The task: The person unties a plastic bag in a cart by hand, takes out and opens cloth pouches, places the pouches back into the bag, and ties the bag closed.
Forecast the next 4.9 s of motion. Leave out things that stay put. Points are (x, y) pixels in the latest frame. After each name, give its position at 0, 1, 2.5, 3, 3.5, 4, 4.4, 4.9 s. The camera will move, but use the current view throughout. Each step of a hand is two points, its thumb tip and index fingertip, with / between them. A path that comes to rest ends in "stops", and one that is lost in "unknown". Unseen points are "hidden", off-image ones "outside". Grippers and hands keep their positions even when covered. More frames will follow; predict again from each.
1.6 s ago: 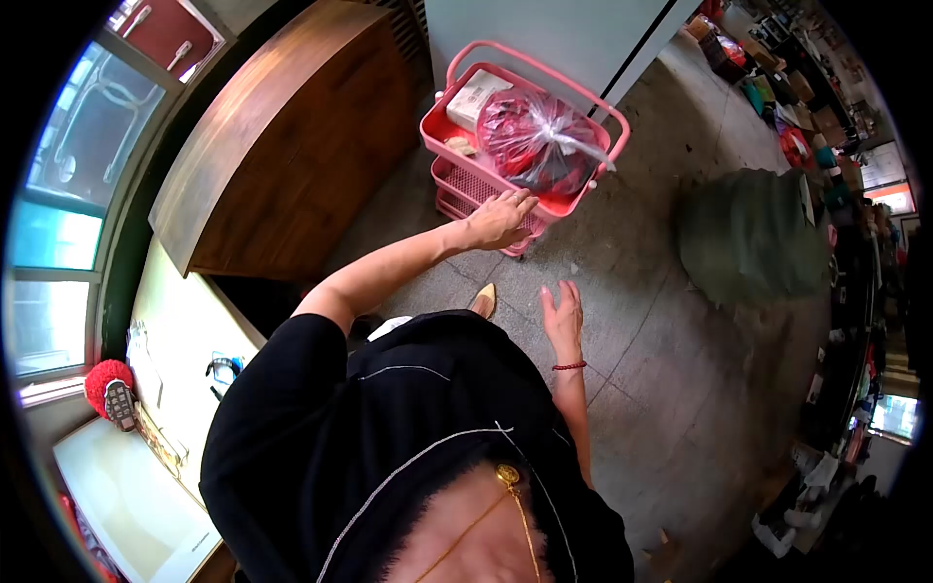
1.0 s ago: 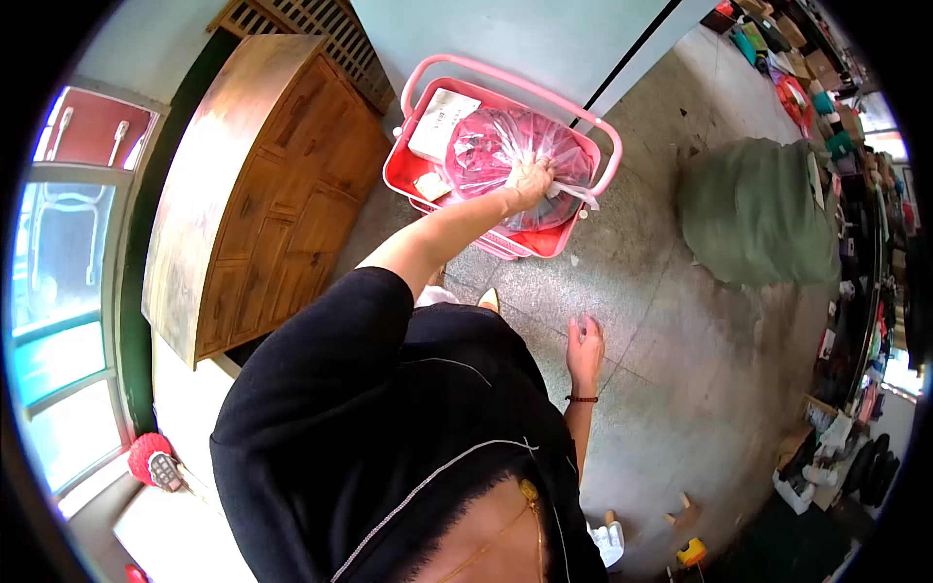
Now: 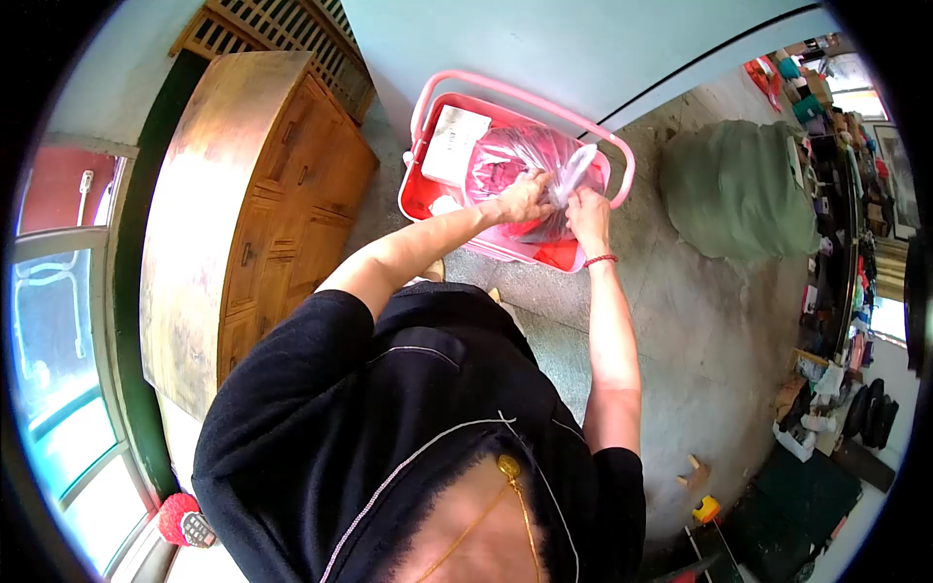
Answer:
clear plastic bag: (531, 181) (564, 198) (569, 202) (596, 219) (566, 208) (594, 235) (642, 254) (642, 254)
red drawstring cloth pouch: hidden hidden hidden (564, 206) (530, 184) (606, 194) (633, 208) (614, 191)
left hand: (553, 210)/(551, 175) (559, 198)/(557, 172) (527, 193)/(530, 186) (529, 179)/(533, 182) (530, 182)/(535, 183) (538, 183)/(536, 176) (622, 241)/(621, 199) (589, 196)/(586, 179)
right hand: (571, 194)/(570, 200) (614, 171)/(607, 179) (614, 206)/(614, 196) (660, 214)/(657, 212) (556, 201)/(556, 174) (635, 174)/(621, 163) (662, 188)/(643, 167) (627, 200)/(621, 175)

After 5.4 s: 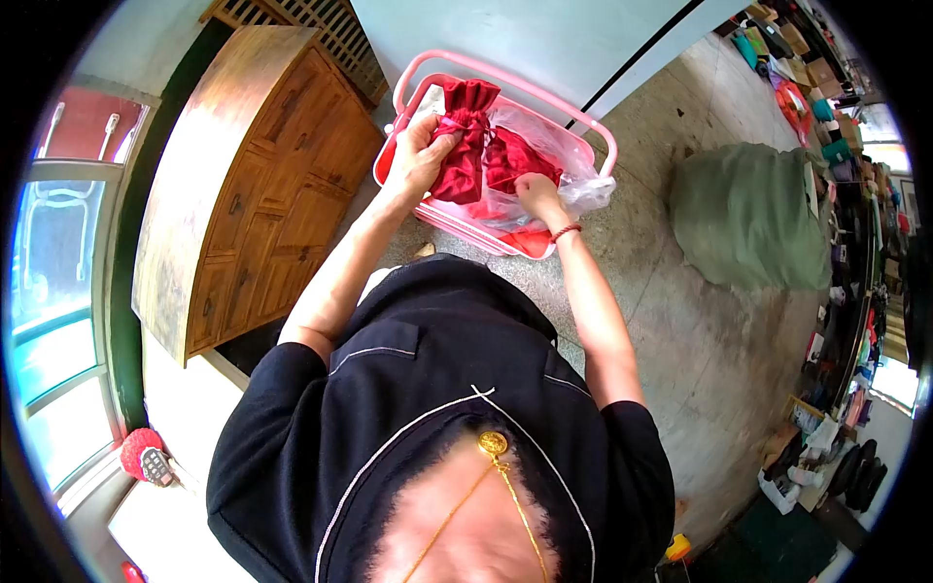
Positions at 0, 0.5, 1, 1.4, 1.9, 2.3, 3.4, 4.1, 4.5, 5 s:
clear plastic bag: (536, 178) (536, 178) (536, 178) (536, 178) (536, 178) (528, 150) (525, 154) (494, 182) stops
red drawstring cloth pouch: (461, 143) (453, 163) (462, 162) (479, 178) (468, 190) (471, 189) (510, 160) (521, 163) (494, 147) (494, 147)
red drawstring cloth pouch: (519, 160) (520, 160) (576, 150) (537, 154) (513, 150) (513, 150) hidden hidden hidden hidden
dark green drawstring cloth pouch: hidden hidden hidden hidden hidden hidden hidden (596, 156) (580, 159) (565, 165)
left hand: (460, 132)/(465, 127) (457, 155)/(461, 148) (459, 148)/(465, 137) (476, 162)/(483, 148) (467, 180)/(471, 171) (471, 192)/(471, 184) (502, 159)/(494, 160) (536, 148)/(521, 152) (554, 156)/(559, 151) (538, 141)/(542, 142)
right hand: (520, 184)/(519, 183) (550, 164)/(547, 161) (599, 140)/(593, 128) (552, 144)/(544, 144) (539, 152)/(540, 154) (523, 153)/(526, 151) (523, 143)/(527, 132) (640, 144)/(613, 130) (640, 148)/(611, 132) (582, 171)/(593, 140)

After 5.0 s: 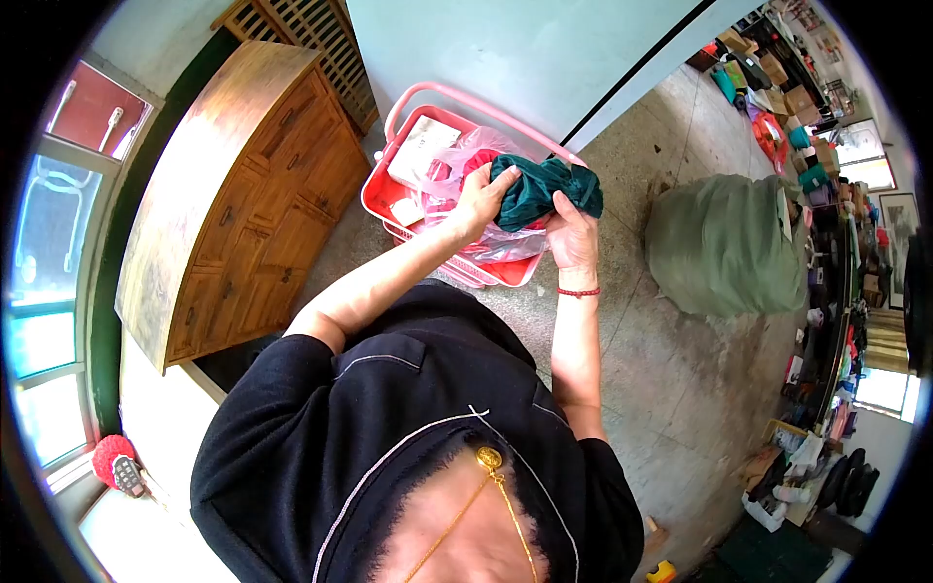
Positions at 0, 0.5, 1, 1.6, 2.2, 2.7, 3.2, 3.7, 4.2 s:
dark green drawstring cloth pouch: (542, 191) (542, 187) (521, 212) (528, 194) (528, 197) (527, 213) (531, 224) (517, 203) (525, 206)
left hand: (519, 169)/(523, 170) (537, 200)/(534, 176) (534, 213)/(529, 207) (532, 184)/(533, 185) (509, 175)/(513, 163) (516, 190)/(530, 177) (514, 207)/(530, 202) (514, 184)/(525, 185) (524, 198)/(513, 185)
right hand: (558, 196)/(569, 168) (532, 198)/(538, 186) (626, 175)/(625, 167) (545, 196)/(556, 176) (553, 205)/(565, 174) (574, 190)/(580, 167) (598, 157)/(588, 155) (544, 206)/(542, 189) (545, 197)/(539, 187)

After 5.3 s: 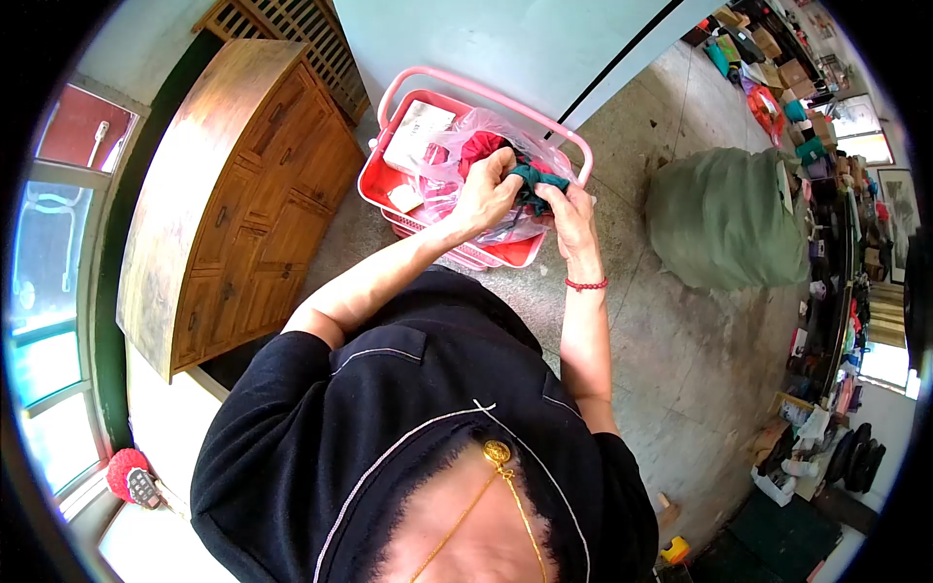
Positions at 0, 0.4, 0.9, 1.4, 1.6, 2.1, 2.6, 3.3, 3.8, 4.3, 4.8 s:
dark green drawstring cloth pouch: (535, 188) (530, 183) (529, 193) (519, 188) (518, 183) (565, 175) (551, 189) (550, 171) (548, 176) (553, 159) (569, 159)
left hand: (517, 175)/(509, 177) (519, 174)/(528, 181) (521, 199)/(511, 197) (512, 207)/(502, 204) (506, 203)/(500, 198) (538, 179)/(542, 156) (549, 154)/(545, 158) (546, 164)/(530, 158) (546, 170)/(545, 161) (546, 152)/(540, 140) (560, 140)/(544, 114)
right hand: (539, 185)/(535, 175) (528, 189)/(520, 175) (526, 196)/(524, 184) (531, 187)/(530, 175) (531, 183)/(529, 165) (577, 172)/(574, 158) (577, 174)/(566, 175) (560, 170)/(563, 156) (558, 175)/(560, 175) (561, 162)/(568, 161) (577, 157)/(581, 151)

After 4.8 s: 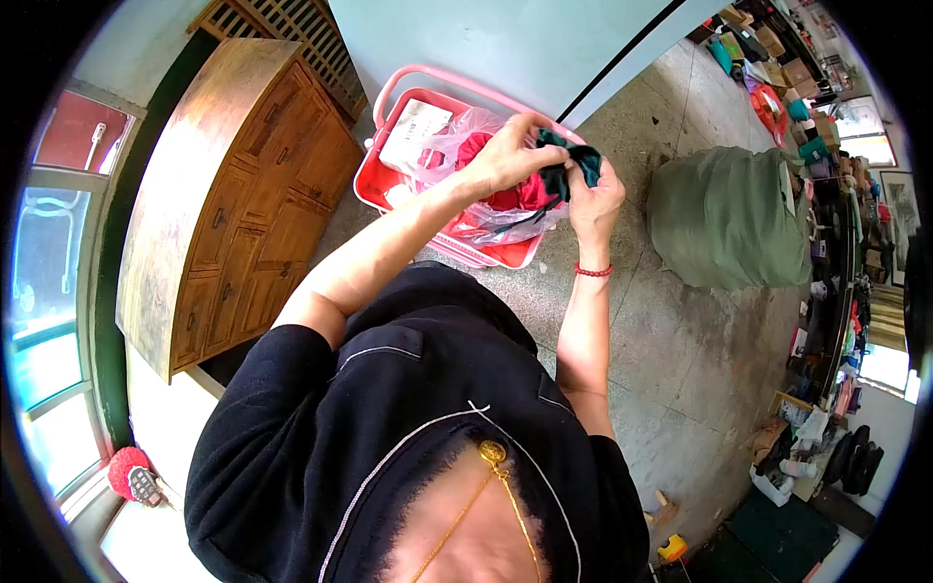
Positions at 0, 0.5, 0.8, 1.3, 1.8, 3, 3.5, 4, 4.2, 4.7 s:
dark green drawstring cloth pouch: (566, 163) (574, 151) (569, 137) (569, 141) (626, 182) (617, 203) (593, 194) (588, 177) (580, 193) (569, 178)
left hand: (555, 145)/(539, 117) (560, 146)/(560, 130) (556, 116)/(561, 97) (559, 125)/(562, 111) (613, 183)/(621, 147) (601, 204)/(604, 184) (599, 173)/(606, 164) (571, 184)/(576, 164) (577, 185)/(579, 171) (603, 137)/(594, 153)
right hand: (574, 162)/(578, 155) (571, 149)/(578, 144) (565, 138)/(572, 138) (571, 152)/(584, 147) (650, 183)/(655, 180) (611, 203)/(611, 206) (600, 194)/(611, 195) (591, 183)/(597, 184) (593, 188)/(600, 184) (600, 204)/(608, 199)

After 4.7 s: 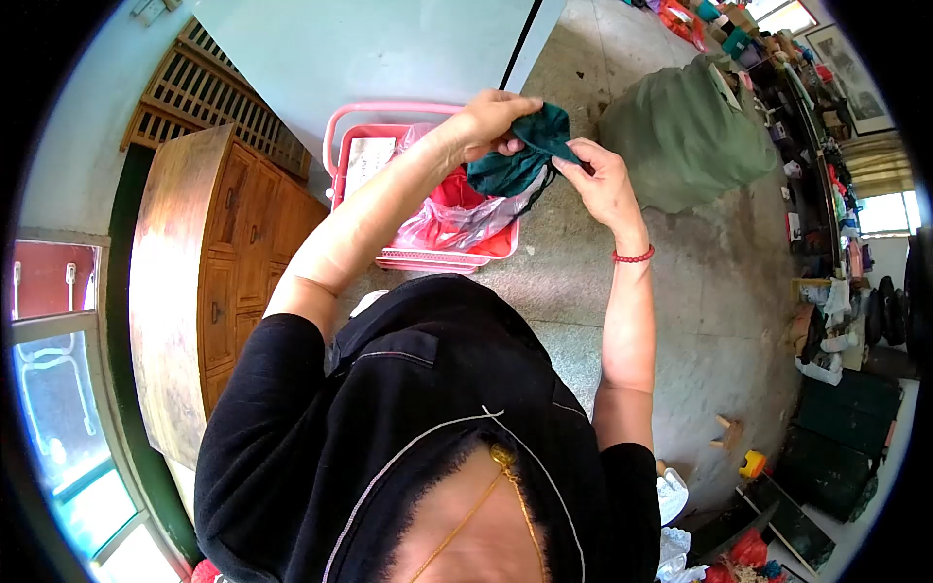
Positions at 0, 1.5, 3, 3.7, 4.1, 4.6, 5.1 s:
dark green drawstring cloth pouch: (522, 153) (645, 300) (624, 193) (545, 166) (535, 175) (523, 160) (512, 173)
left hand: (537, 106)/(535, 123) (566, 290)/(634, 289) (613, 169)/(628, 159) (542, 149)/(538, 144) (531, 174)/(538, 162) (480, 157)/(499, 161) (497, 170)/(512, 164)
right hand: (557, 165)/(562, 158) (671, 346)/(663, 297) (668, 197)/(667, 189) (560, 197)/(569, 163) (509, 212)/(525, 206) (512, 161)/(507, 155) (504, 192)/(508, 186)

